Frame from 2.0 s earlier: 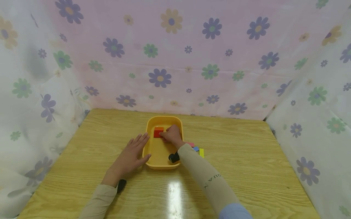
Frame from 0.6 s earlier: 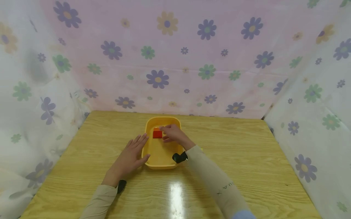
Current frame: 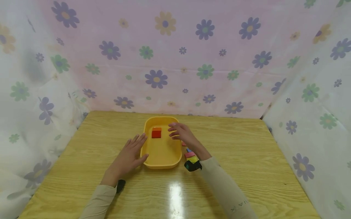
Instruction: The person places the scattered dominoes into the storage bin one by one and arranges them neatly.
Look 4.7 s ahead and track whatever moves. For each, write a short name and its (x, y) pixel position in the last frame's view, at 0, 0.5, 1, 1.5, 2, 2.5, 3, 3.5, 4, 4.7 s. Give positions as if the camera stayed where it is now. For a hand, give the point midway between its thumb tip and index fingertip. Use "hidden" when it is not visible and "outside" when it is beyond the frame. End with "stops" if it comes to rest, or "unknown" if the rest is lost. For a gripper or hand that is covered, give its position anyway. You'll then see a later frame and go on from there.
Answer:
right hand: (166, 125) (182, 131) (195, 141) (198, 145) (196, 151) (196, 153) (197, 155) (197, 155) stops

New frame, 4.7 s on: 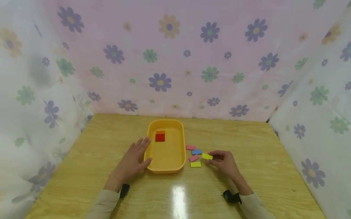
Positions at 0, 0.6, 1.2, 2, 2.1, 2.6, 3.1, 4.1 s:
yellow domino: (207, 156) (208, 156) (205, 157) (189, 156) (187, 155) (176, 144) (166, 132) (159, 144)
right hand: (204, 158) (205, 157) (203, 155) (189, 152) (187, 152) (176, 142) (167, 130) (162, 139)

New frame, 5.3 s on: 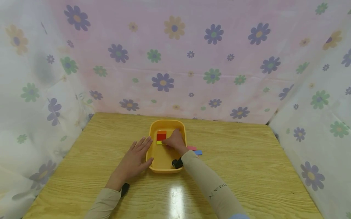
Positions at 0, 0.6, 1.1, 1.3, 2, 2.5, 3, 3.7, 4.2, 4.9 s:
right hand: (164, 138) (164, 139) (164, 132) (162, 132) (177, 130) (193, 145) (197, 159) (195, 165) stops

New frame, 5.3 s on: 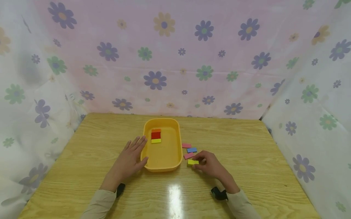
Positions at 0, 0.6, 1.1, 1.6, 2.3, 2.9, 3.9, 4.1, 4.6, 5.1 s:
yellow domino: (193, 162) (194, 159) (193, 156) (187, 157) (177, 151) (165, 140) (155, 138) (155, 140) (157, 145) (157, 144)
right hand: (189, 164) (190, 159) (191, 154) (188, 154) (178, 147) (166, 135) (155, 133) (155, 134) (157, 139) (158, 142)

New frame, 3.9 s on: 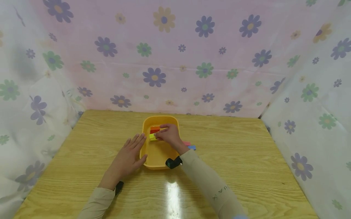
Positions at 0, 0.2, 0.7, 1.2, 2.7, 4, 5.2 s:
yellow domino: (154, 136) (154, 138) (156, 143) stops
right hand: (154, 131) (154, 132) (156, 137) (157, 140) (157, 132) (195, 140) (191, 147)

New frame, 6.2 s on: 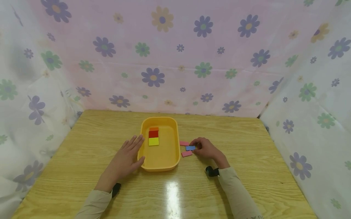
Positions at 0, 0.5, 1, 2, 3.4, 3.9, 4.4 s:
blue domino: (190, 148) (193, 148) (194, 149) (194, 147) (185, 152) (176, 147) (166, 142)
right hand: (188, 149) (190, 149) (191, 150) (193, 148) (186, 148) (178, 143) (167, 137)

